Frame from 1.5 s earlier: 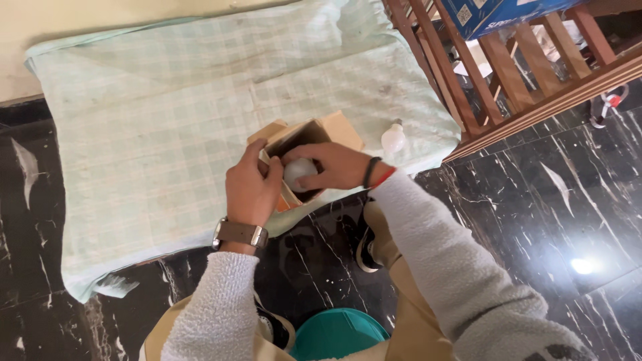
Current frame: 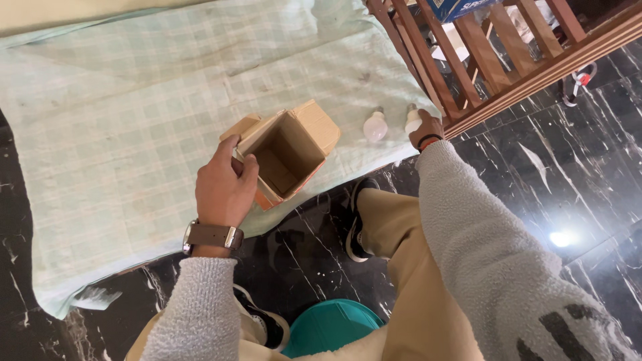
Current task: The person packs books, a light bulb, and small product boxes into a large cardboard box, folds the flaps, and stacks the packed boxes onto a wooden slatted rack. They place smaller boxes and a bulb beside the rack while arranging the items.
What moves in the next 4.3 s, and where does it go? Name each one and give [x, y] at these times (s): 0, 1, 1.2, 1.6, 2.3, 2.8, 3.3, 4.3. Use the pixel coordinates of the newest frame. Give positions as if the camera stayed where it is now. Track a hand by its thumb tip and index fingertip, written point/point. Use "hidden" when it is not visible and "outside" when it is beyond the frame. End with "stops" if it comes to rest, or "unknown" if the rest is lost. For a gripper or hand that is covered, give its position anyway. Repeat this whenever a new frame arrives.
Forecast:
orange and red Halonix box: [282, 157] [280, 158] [280, 157] [280, 156] [279, 148] [279, 145] [276, 147] [285, 148]
white light bulb: [375, 125] [384, 123] [396, 119] [399, 127] stops
left hand: [252, 158]/[238, 138] [248, 160]/[234, 141] [249, 159]/[235, 140] [245, 155]/[234, 136] [234, 153]/[212, 129] [238, 149]/[204, 146] [233, 141]/[234, 137] [265, 164]/[248, 136]
right hand: [410, 130]/[419, 105] [383, 136]/[376, 118] [388, 137]/[383, 120] [343, 100]/[337, 116] [315, 130]/[314, 122] [315, 127]/[315, 107] [310, 132]/[310, 102] [309, 129]/[310, 88]

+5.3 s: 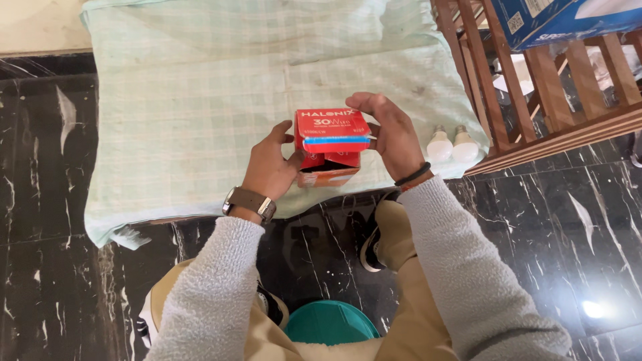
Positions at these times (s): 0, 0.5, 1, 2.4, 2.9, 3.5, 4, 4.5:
orange and red Halonix box: [330, 143] [329, 140] [326, 137] [329, 127] [311, 73] [350, 88] [329, 74] [511, 48]
left hand: [300, 152]/[287, 121] [297, 146]/[292, 117] [294, 141]/[286, 115] [288, 121]/[260, 98] [250, 108]/[266, 110] [289, 120]/[275, 110] [290, 119]/[276, 118] [283, 121]/[266, 118]
right hand: [382, 100]/[357, 102] [341, 154]/[341, 130] [336, 156]/[340, 116] [395, 104]/[375, 88] [357, 119]/[361, 98] [398, 96]/[398, 81] [326, 140]/[347, 112] [459, 102]/[476, 98]

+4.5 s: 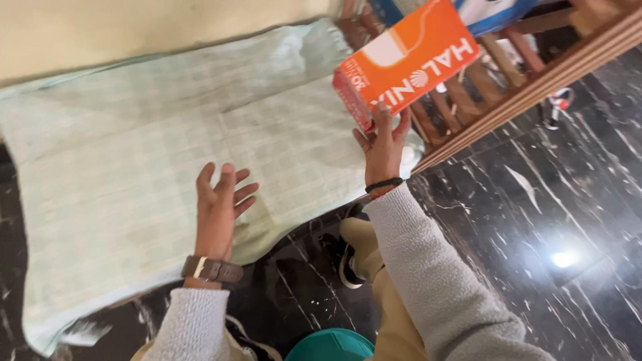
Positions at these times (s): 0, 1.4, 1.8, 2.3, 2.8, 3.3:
orange and red Halonix box: [406, 62] [490, 69] [494, 66] stops
left hand: [227, 166]/[212, 165] [239, 177]/[237, 174] [262, 186]/[258, 179] [267, 175]/[261, 171] [236, 203]/[231, 198] [283, 132]/[282, 130]
right hand: [386, 110]/[401, 103] [430, 110]/[434, 107] [385, 113]/[388, 108] [279, 188]/[273, 175] [303, 149]/[300, 144] [381, 90]/[374, 86]

